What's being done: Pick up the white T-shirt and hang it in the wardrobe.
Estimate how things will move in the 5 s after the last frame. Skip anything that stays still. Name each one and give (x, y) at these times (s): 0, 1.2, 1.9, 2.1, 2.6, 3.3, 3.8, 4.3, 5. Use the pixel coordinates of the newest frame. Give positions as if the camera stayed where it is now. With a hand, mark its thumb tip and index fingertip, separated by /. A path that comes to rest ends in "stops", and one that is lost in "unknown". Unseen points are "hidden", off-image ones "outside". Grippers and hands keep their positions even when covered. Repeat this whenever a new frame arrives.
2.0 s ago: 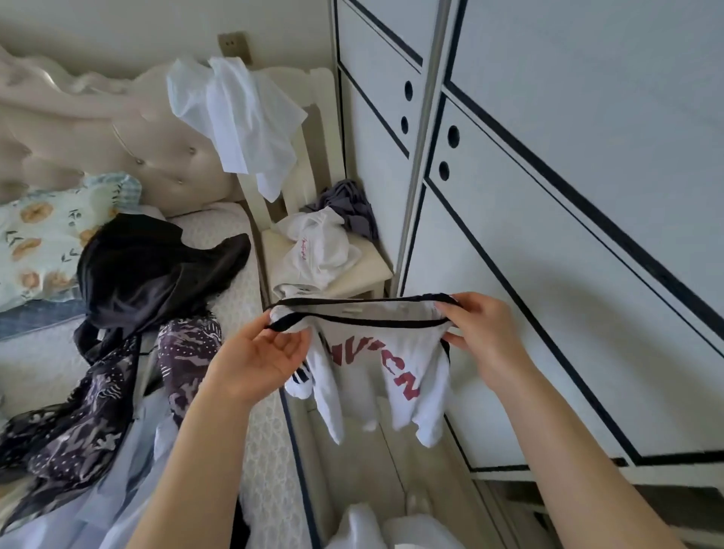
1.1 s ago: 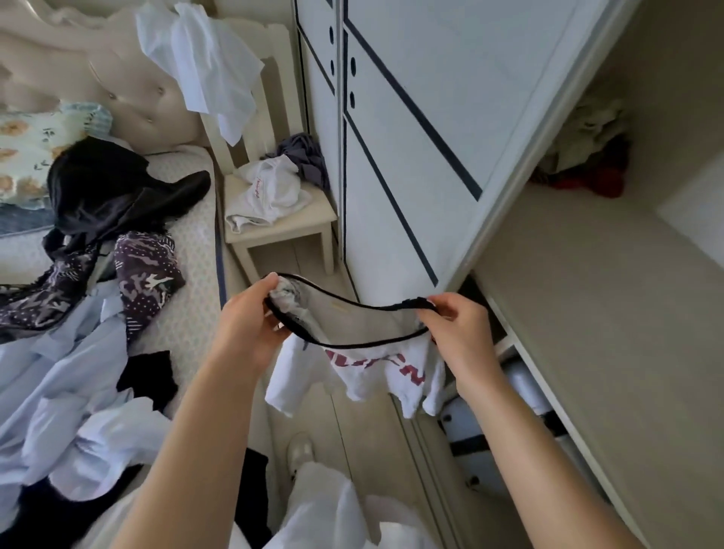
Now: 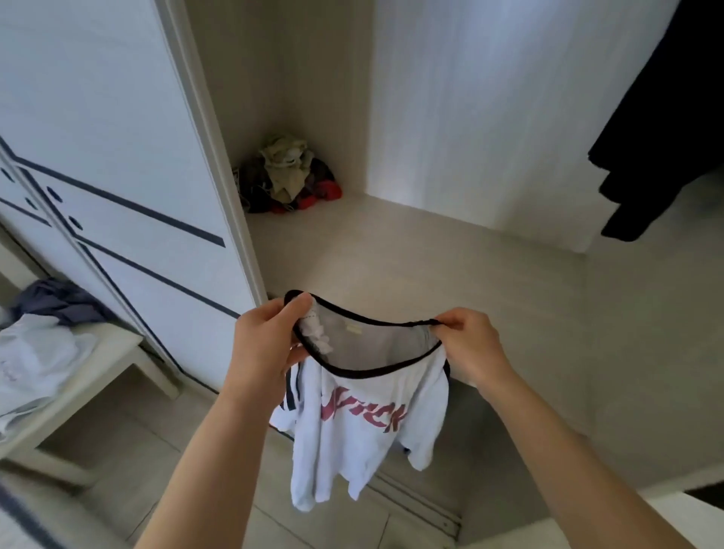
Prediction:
white T-shirt with black trim and red letters: (362, 408) (420, 62) outside outside outside outside (363, 145) (214, 300) (5, 415)
left hand: (309, 300)/(312, 315) outside outside outside outside outside outside outside/(83, 6) outside
right hand: (432, 327)/(424, 322) outside unknown

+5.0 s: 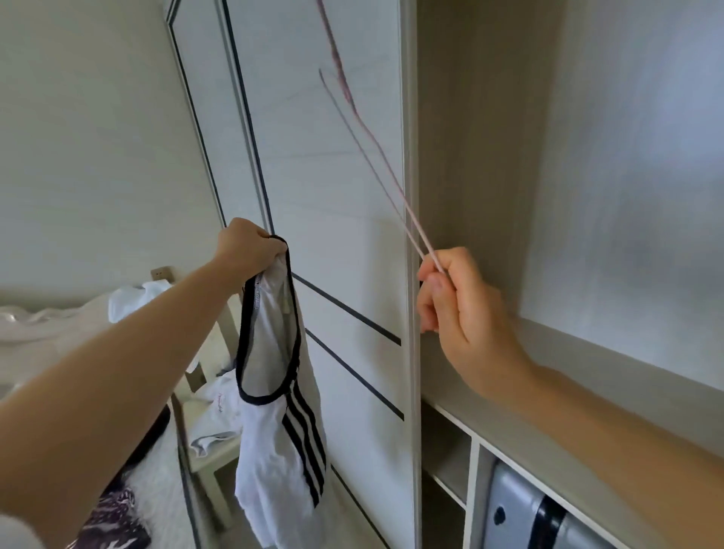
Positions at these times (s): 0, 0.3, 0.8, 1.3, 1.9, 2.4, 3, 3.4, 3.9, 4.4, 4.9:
white T-shirt with black trim and red letters: (281, 424) (283, 421) (277, 458) (292, 426) (352, 389) (301, 387) (312, 345) (336, 376) (382, 372) (390, 358) (415, 357)
pink wire hanger: (373, 158) (315, 258) (330, 293) (319, 327) (326, 283) (324, 277) (311, 267) (283, 272) (336, 268) (375, 246) (417, 234)
left hand: (280, 247)/(272, 260) (236, 265)/(245, 271) (222, 319)/(218, 326) (284, 302)/(286, 309) (310, 239)/(300, 260) (322, 228)/(302, 251) (304, 214)/(289, 239) (291, 234)/(270, 259) (343, 254)/(309, 266) (303, 250)/(275, 270) (338, 228)/(309, 247)
right hand: (434, 272)/(420, 282) (418, 280)/(402, 300) (433, 281)/(431, 303) (397, 321)/(393, 339) (413, 283)/(410, 306) (417, 293)/(390, 300) (351, 394)/(347, 375) (414, 307)/(426, 318) (414, 275)/(416, 287) (459, 254)/(456, 270) (468, 212)/(436, 189)

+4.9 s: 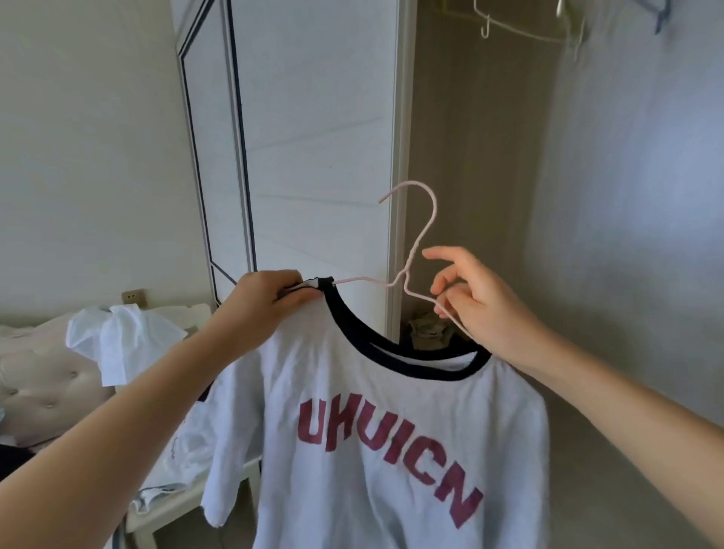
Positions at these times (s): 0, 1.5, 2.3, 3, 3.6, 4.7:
white T-shirt with black trim and red letters: (385, 447) (562, 353) outside outside outside outside
pink wire hanger: (398, 300) (592, 53) hidden outside outside outside
left hand: (313, 286)/(279, 305) (434, 160)/(428, 194) outside outside outside outside
right hand: (452, 285)/(421, 258) outside outside outside outside outside

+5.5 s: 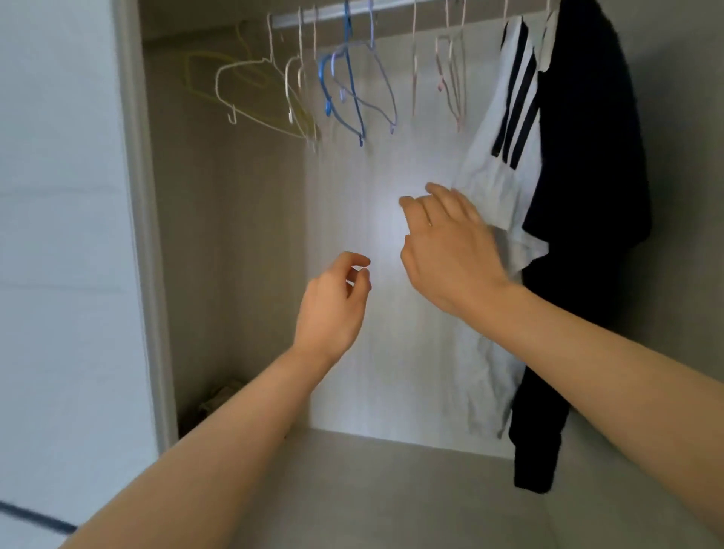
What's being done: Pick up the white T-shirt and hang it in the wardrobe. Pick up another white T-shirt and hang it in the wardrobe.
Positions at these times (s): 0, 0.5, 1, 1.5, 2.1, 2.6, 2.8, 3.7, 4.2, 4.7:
left hand: (358, 268)/(369, 261) (145, 474)/(154, 450) outside outside outside outside outside outside outside outside
right hand: (415, 241)/(416, 205) (211, 477)/(206, 439) outside outside outside outside outside outside outside outside

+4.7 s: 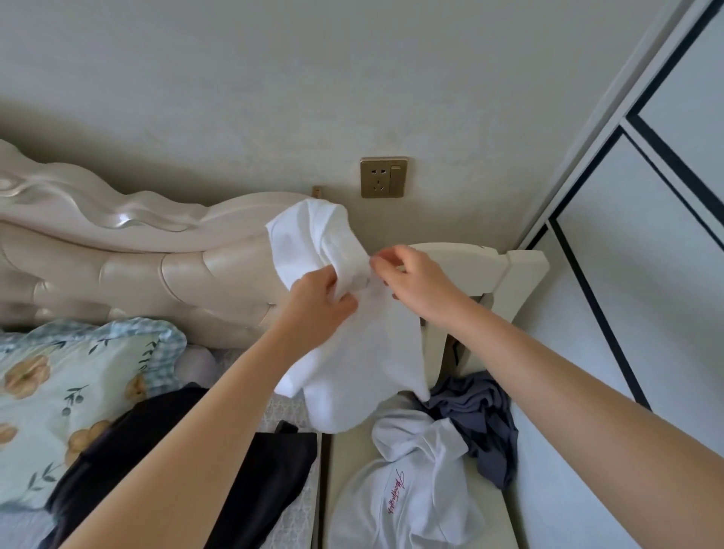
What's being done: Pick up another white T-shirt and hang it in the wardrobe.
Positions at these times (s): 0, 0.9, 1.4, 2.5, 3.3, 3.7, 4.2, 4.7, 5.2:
white T-shirt with blue wave print: (351, 328) outside outside outside hidden hidden hidden hidden hidden
left hand: (346, 298)/(340, 301) outside/(349, 505) outside unknown
right hand: (370, 254)/(372, 256) outside outside unknown

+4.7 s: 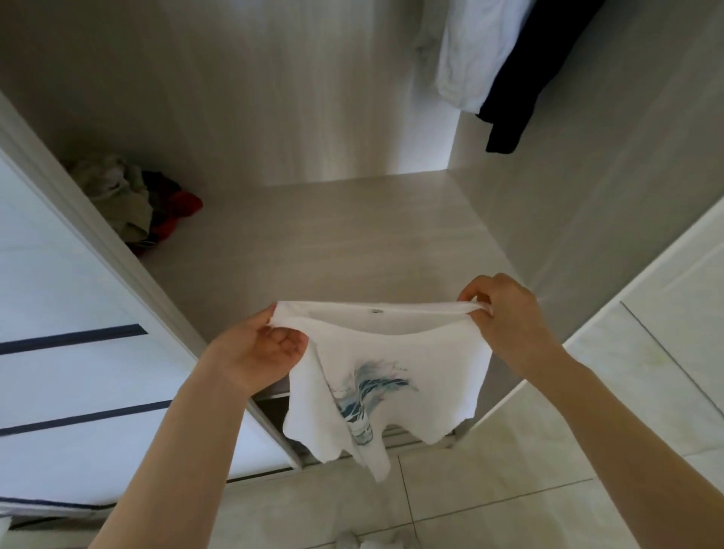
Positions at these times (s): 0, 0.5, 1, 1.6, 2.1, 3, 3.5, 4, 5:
white T-shirt with blue wave print: (379, 379) (389, 337) (455, 265) (398, 88) outside outside outside outside (382, 230)
left hand: (282, 303)/(294, 300) (310, 225)/(315, 226) (354, 94)/(373, 104) outside outside outside outside outside outside
right hand: (478, 305)/(461, 304) (477, 254)/(476, 254) (492, 172)/(507, 177) outside unknown

